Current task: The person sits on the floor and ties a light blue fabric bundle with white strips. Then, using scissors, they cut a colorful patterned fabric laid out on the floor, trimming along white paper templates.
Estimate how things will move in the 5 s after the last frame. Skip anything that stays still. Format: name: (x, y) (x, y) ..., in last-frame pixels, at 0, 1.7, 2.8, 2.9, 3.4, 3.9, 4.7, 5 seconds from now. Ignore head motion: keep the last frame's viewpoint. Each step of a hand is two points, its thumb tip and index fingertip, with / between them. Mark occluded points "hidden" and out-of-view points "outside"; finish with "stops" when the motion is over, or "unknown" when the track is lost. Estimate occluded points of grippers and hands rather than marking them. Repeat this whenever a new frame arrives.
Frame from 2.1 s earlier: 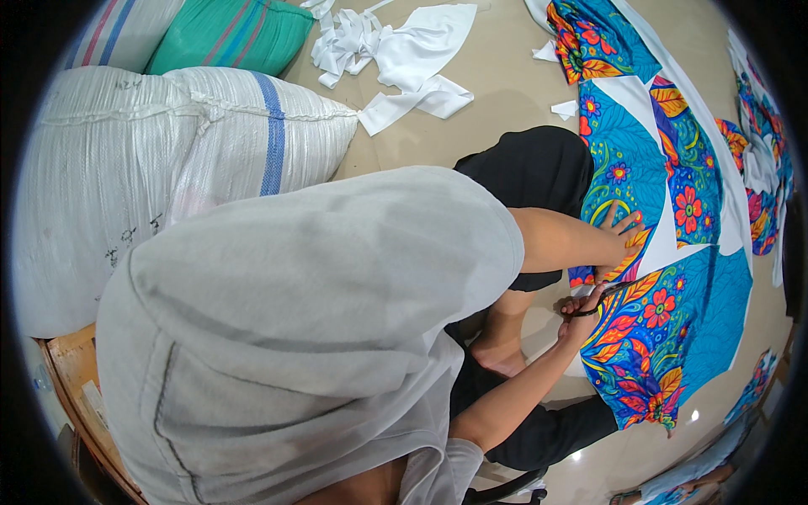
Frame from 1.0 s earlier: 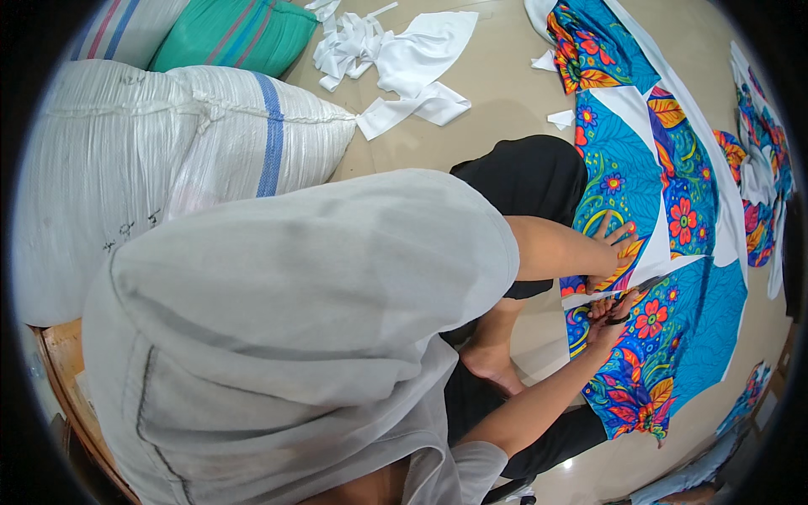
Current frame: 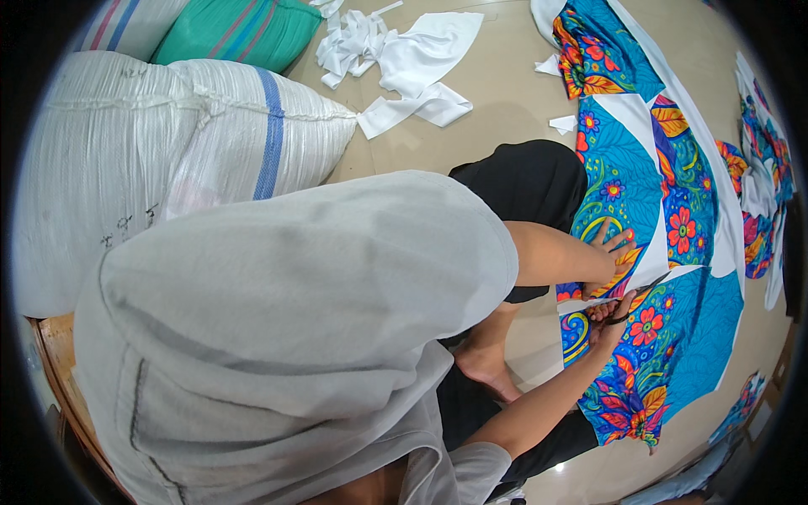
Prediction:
black-handled scissors: (630, 298) (641, 293) (557, 370) (562, 365) (545, 385) (544, 365) (556, 324) (584, 300)
blue floral printed fabric sheet: (670, 230) (670, 230) (636, 284) (635, 261) (627, 256) (626, 235) stops
right hand: (635, 292)/(616, 314) (647, 287)/(629, 306) (565, 365)/(542, 363) (568, 366)/(545, 363) (552, 387)/(530, 382) (548, 370)/(528, 366) (562, 329)/(533, 330) (588, 305)/(558, 309)

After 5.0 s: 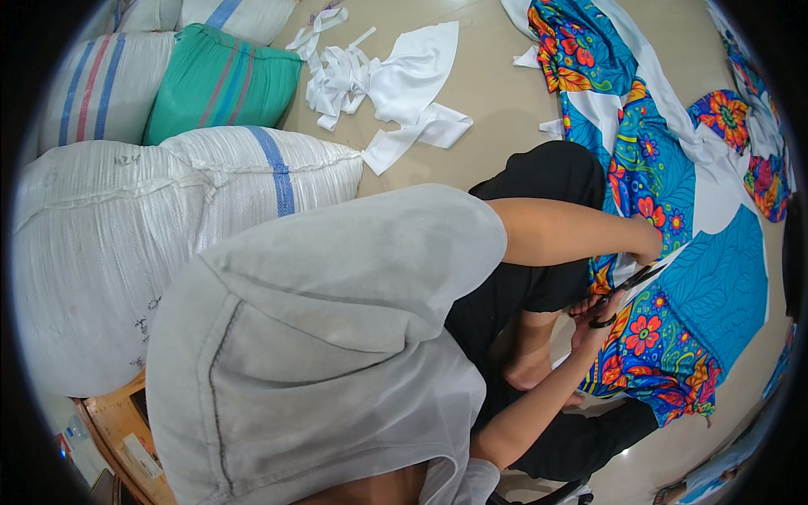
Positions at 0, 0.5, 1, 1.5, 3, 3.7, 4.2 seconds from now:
black-handled scissors: (620, 290) (624, 278) (624, 282) (620, 286) (647, 273) (649, 267) (654, 272)
right hand: (625, 295)/(597, 304) (628, 278)/(605, 297) (627, 281)/(606, 302) (620, 280)/(602, 299) (657, 269)/(633, 290) (655, 259)/(638, 276) (658, 263)/(643, 288)

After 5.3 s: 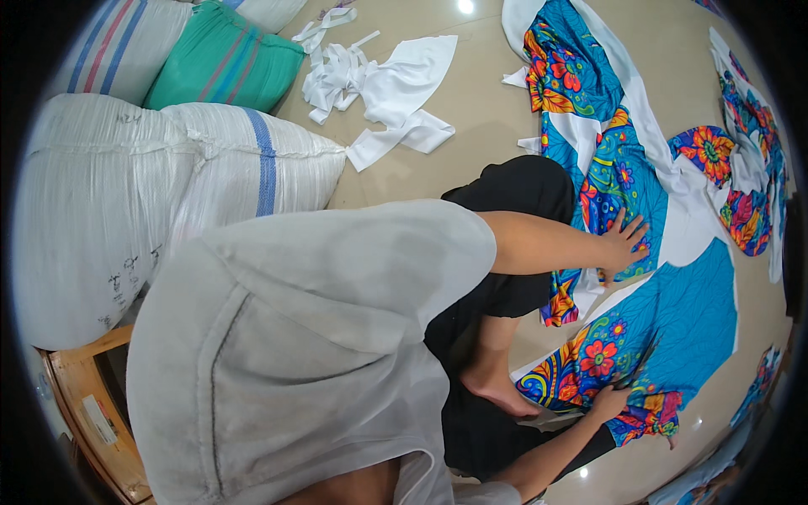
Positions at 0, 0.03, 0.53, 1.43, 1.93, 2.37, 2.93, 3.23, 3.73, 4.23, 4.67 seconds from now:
black-handled scissors: (631, 375) (629, 370) (635, 372) (648, 370) (659, 371) (592, 357) (554, 334) (557, 336) (578, 324) stops
blue floral printed fabric sheet: (627, 225) (624, 217) (598, 244) (601, 227) (607, 224) (616, 230) stops
left hand: (615, 269)/(645, 248) (613, 267)/(643, 249) (606, 227)/(612, 222) (626, 158)/(627, 155) (686, 151)/(678, 130) (594, 271)/(644, 258) (598, 280)/(647, 264) (628, 268)/(646, 264) unknown
right hand: (622, 368)/(628, 383) (615, 369)/(620, 385) (621, 370)/(627, 379) (633, 370)/(635, 383) (643, 371)/(648, 382) (586, 348)/(578, 342) (559, 344)/(530, 341) (560, 345)/(530, 346) (583, 327)/(554, 334) stops

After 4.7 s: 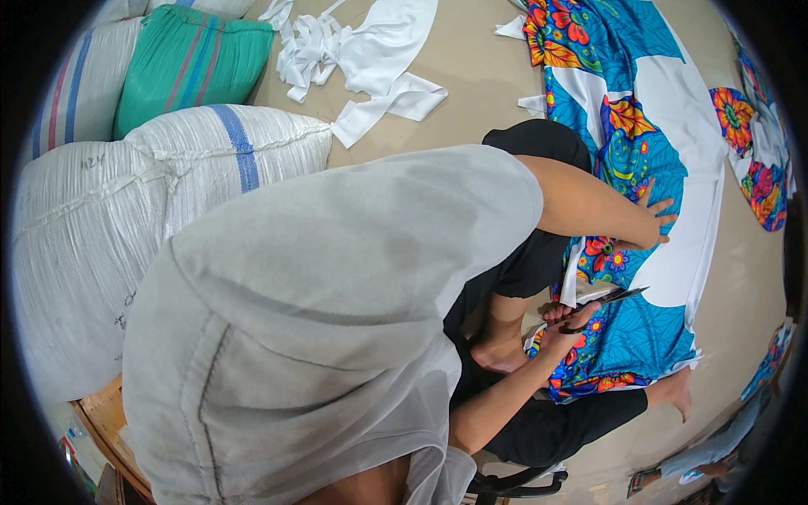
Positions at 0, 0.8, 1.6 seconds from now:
black-handled scissors: (595, 303) (612, 297) (632, 292)
right hand: (598, 304)/(569, 315) (616, 299)/(588, 309) (646, 297)/(613, 306)

